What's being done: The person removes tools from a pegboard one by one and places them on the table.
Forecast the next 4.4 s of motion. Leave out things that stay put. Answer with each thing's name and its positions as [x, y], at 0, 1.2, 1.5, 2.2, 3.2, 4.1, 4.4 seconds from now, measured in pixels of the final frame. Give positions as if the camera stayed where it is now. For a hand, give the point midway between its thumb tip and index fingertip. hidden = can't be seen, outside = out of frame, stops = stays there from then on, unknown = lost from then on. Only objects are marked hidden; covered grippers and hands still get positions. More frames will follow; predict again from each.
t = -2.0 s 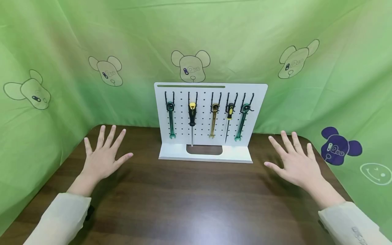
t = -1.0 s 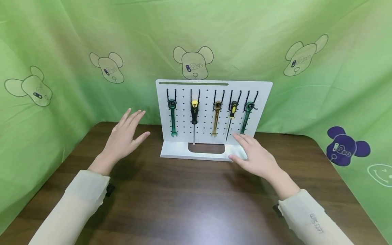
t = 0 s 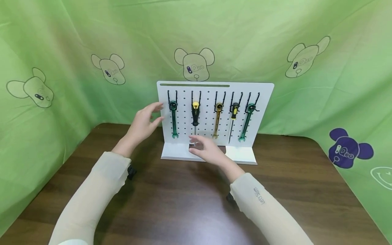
green combination wrench: [174, 120] [174, 120] [174, 122] [175, 124] [174, 126] [173, 129] [173, 130]
left hand: [174, 110] [181, 112] [182, 112] [183, 110] [182, 111] [180, 114] [180, 115]
right hand: [199, 142] [188, 136] [187, 137] [187, 143] [186, 145] [186, 149] [186, 151]

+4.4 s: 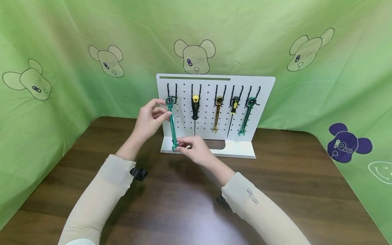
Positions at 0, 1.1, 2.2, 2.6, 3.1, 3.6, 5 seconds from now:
green combination wrench: [172, 125] [171, 151] [167, 166] [167, 169] [167, 173] [167, 175] [167, 177]
left hand: [179, 109] [179, 132] [177, 146] [177, 149] [179, 152] [179, 155] [178, 159]
right hand: [186, 145] [182, 174] [179, 190] [179, 194] [180, 197] stops

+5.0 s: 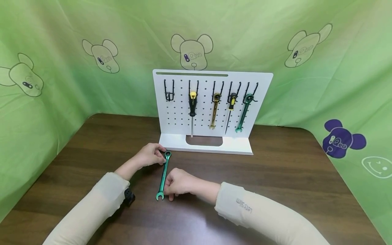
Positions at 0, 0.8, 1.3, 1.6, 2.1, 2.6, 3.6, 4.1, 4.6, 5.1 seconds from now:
left hand: [175, 157] [169, 139] [180, 119] [190, 112] [200, 108] [201, 107] [204, 106] [203, 107] stops
right hand: [176, 194] [201, 163] [210, 141] [207, 136] [204, 134] [201, 137] [201, 140] [202, 141] [203, 143] [201, 145]

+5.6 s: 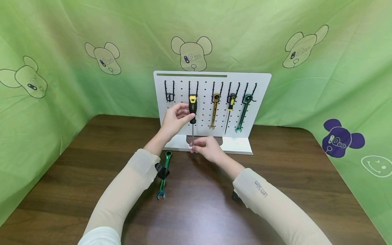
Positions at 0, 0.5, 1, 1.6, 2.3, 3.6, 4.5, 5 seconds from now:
large black and yellow screwdriver: [193, 121] [193, 121] [195, 122] [195, 123] [194, 128] [188, 151] [188, 165] [188, 170]
left hand: [203, 111] [203, 109] [205, 110] [204, 110] [203, 116] [198, 134] [199, 147] [198, 153]
right hand: [202, 147] [201, 148] [203, 151] [204, 151] [203, 158] [199, 186] [201, 199] [200, 200]

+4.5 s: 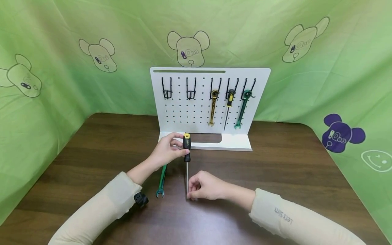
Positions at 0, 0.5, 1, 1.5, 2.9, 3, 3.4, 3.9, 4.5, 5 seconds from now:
large black and yellow screwdriver: [187, 163] [187, 168] [186, 172] stops
left hand: [197, 145] [197, 151] [197, 154] [197, 156] [207, 112] [209, 110] [217, 102] [222, 102] [225, 103] [226, 102]
right hand: [200, 197] [199, 198] [198, 197] [198, 197] [227, 134] [226, 132] [225, 127] [224, 125] [224, 129] [225, 129]

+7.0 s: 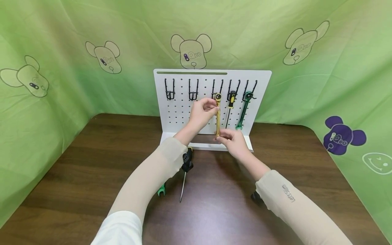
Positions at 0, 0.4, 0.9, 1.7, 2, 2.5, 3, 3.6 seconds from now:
gold combination wrench: [218, 117] [219, 119] [220, 120] [218, 132] [217, 140] [213, 155] [209, 162] [208, 171]
left hand: [228, 106] [230, 107] [231, 109] [228, 120] [228, 129] [223, 143] [219, 145] [217, 149]
right hand: [227, 135] [227, 137] [229, 138] [227, 154] [225, 164] [221, 182] [218, 189] [220, 197]

